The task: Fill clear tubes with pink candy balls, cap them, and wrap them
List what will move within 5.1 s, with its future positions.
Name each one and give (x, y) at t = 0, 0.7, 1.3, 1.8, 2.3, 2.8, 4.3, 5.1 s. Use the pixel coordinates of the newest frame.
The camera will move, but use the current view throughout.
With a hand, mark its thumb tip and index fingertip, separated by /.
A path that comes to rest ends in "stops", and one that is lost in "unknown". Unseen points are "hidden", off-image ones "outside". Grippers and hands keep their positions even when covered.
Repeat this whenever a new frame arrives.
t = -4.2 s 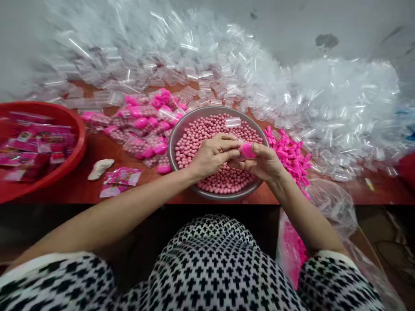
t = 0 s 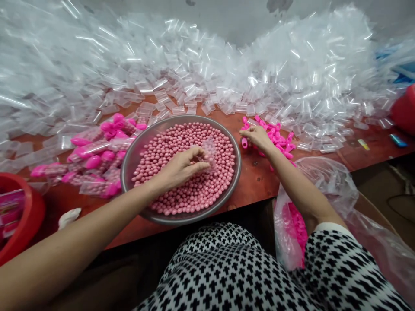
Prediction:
clear plastic tube: (208, 152) (211, 160) (213, 168) (206, 167) (203, 162) (201, 163) (192, 162) (191, 168)
pink plastic cap: hidden (247, 152) (249, 161) (250, 170) (252, 167) (250, 165) (201, 159) (200, 159)
left hand: (212, 165)/(209, 163) (196, 175)/(195, 176) (216, 167)/(211, 164) (207, 172)/(210, 162) (205, 168)/(207, 162) (205, 163)/(207, 155) (201, 170)/(209, 160) (196, 164)/(206, 156)
right hand: (240, 132)/(242, 139) (256, 157)/(246, 155) (253, 158)/(243, 157) (244, 158)/(243, 160) (245, 159)/(243, 157) (249, 161)/(250, 159) (205, 166)/(196, 156) (209, 177)/(203, 151)

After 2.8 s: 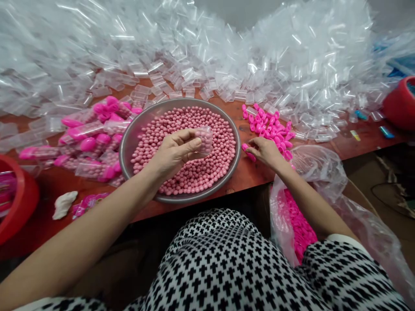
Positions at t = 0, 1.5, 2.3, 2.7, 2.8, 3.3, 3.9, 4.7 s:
clear plastic tube: (202, 143) (193, 141) (192, 146) (197, 147) (197, 147) (193, 146) hidden hidden
pink plastic cap: (248, 151) (203, 136) (202, 135) (209, 142) (207, 143) (204, 140) hidden hidden
clear plastic tube: (206, 133) (206, 133) (206, 133) (206, 133) (206, 133) (206, 133) (206, 133) (207, 142)
left hand: (207, 141)/(207, 135) (202, 148)/(210, 139) (198, 140)/(207, 135) (202, 149)/(209, 143) (201, 148)/(207, 142) (200, 146)/(207, 141) (147, 125)/(152, 117) (215, 147)/(214, 134)
right hand: (247, 147)/(248, 146) (207, 143)/(198, 132) (211, 153)/(205, 128) (213, 138)/(204, 139) (208, 138)/(199, 145) (201, 132)/(196, 143) (238, 121)/(231, 124) (213, 148)/(215, 137)

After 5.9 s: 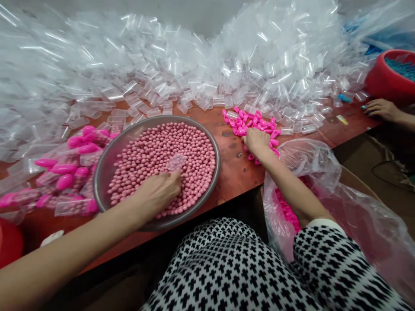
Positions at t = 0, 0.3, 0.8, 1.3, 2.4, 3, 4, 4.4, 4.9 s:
clear plastic tube: (176, 162) (176, 162) (166, 165) (163, 173) (153, 175) (155, 176) hidden hidden hidden
pink plastic cap: hidden (244, 138) (218, 152) (164, 166) (170, 166) (165, 167) hidden hidden hidden
clear plastic tube: (176, 162) hidden hidden hidden hidden hidden hidden hidden (181, 171)
right hand: (244, 138)/(248, 136) (241, 140)/(244, 140) (210, 144)/(220, 139) (162, 178)/(165, 160) (169, 165)/(180, 152) (151, 158)/(159, 169) (261, 129)/(261, 131) (254, 155)/(252, 154) (239, 146)/(238, 139)

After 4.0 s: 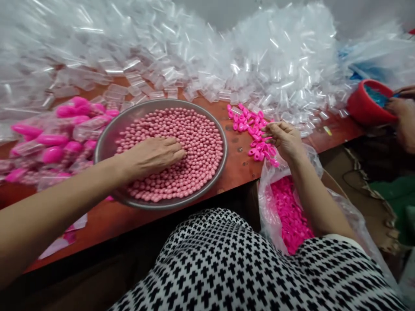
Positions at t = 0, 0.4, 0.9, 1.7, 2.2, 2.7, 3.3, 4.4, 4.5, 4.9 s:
clear plastic tube: hidden hidden (193, 155) (181, 160) (179, 160) (185, 164) (173, 157) hidden hidden hidden
pink plastic cap: hidden hidden (246, 138) (193, 155) (189, 152) (196, 160) (184, 151) hidden hidden hidden
bunch of empty clear tubes: hidden hidden hidden hidden hidden hidden hidden (203, 88) (201, 82) (191, 53)
left hand: (173, 156)/(176, 161) (192, 161)/(193, 165) (198, 154)/(195, 149) (192, 162)/(198, 156) (187, 156)/(194, 148) (191, 163)/(197, 155) (179, 157)/(186, 150) unknown
right hand: (270, 126)/(268, 129) (254, 152)/(251, 151) (245, 140)/(243, 134) (197, 162)/(195, 160) (198, 165)/(193, 144) (193, 155)/(189, 161) (176, 140)/(172, 155) (200, 97)/(200, 76) (197, 93)/(200, 75) (188, 70)/(195, 37)

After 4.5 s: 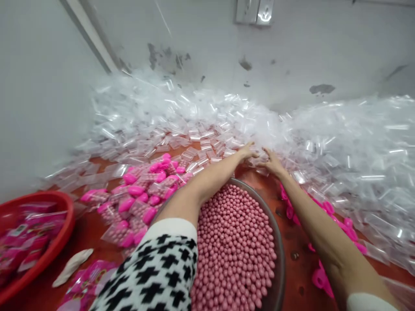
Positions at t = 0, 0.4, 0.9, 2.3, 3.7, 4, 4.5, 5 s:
bunch of empty clear tubes: (259, 155) (264, 147) (230, 204) (234, 206) stops
clear plastic tube: hidden hidden hidden hidden (240, 295) (229, 287) (227, 270) (244, 288)
pink plastic cap: hidden hidden hidden hidden (276, 267) (248, 264) (270, 271) (287, 277)
left hand: (260, 156)/(255, 143) (264, 156)/(262, 130) (216, 215)/(220, 188) (192, 270)/(193, 272) outside/(250, 286) (239, 307)/(246, 295) (236, 284)/(240, 277) (250, 304)/(254, 287)
right hand: (254, 164)/(260, 148) (258, 164)/(270, 136) (243, 231)/(235, 194) (235, 247)/(224, 237) (277, 303)/(267, 272) (247, 302)/(241, 285) (272, 294)/(266, 263) (291, 297)/(281, 265)

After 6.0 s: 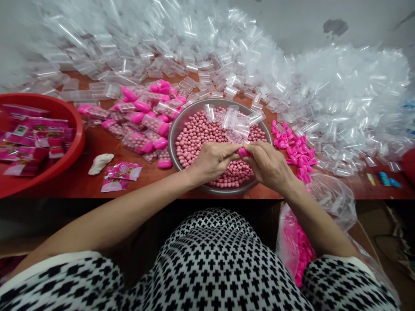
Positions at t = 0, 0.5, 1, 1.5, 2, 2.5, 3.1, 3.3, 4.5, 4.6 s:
pink plastic cap: (244, 152) (254, 152) (247, 150) (151, 84) hidden hidden hidden hidden hidden hidden
clear plastic tube: hidden hidden hidden hidden hidden (224, 154) (251, 159) (252, 158) (243, 155) (235, 155)
pink plastic cap: hidden hidden hidden hidden hidden (286, 173) (282, 172) (275, 170) (284, 159) (288, 161)
left hand: (244, 156)/(249, 154) (245, 155)/(251, 151) (241, 152)/(249, 150) (165, 86)/(160, 64) (224, 113)/(214, 109) (217, 157)/(215, 159) (261, 161)/(249, 158) (260, 162)/(248, 158) (245, 159)/(249, 156) (239, 155)/(243, 153)
right hand: (244, 157)/(239, 153) (272, 150)/(254, 142) (246, 143)/(236, 146) (258, 136)/(246, 138) (281, 140)/(269, 140) (292, 170)/(289, 167) (280, 182)/(282, 175) (283, 176)/(280, 177) (282, 159)/(283, 151) (288, 158)/(286, 150)

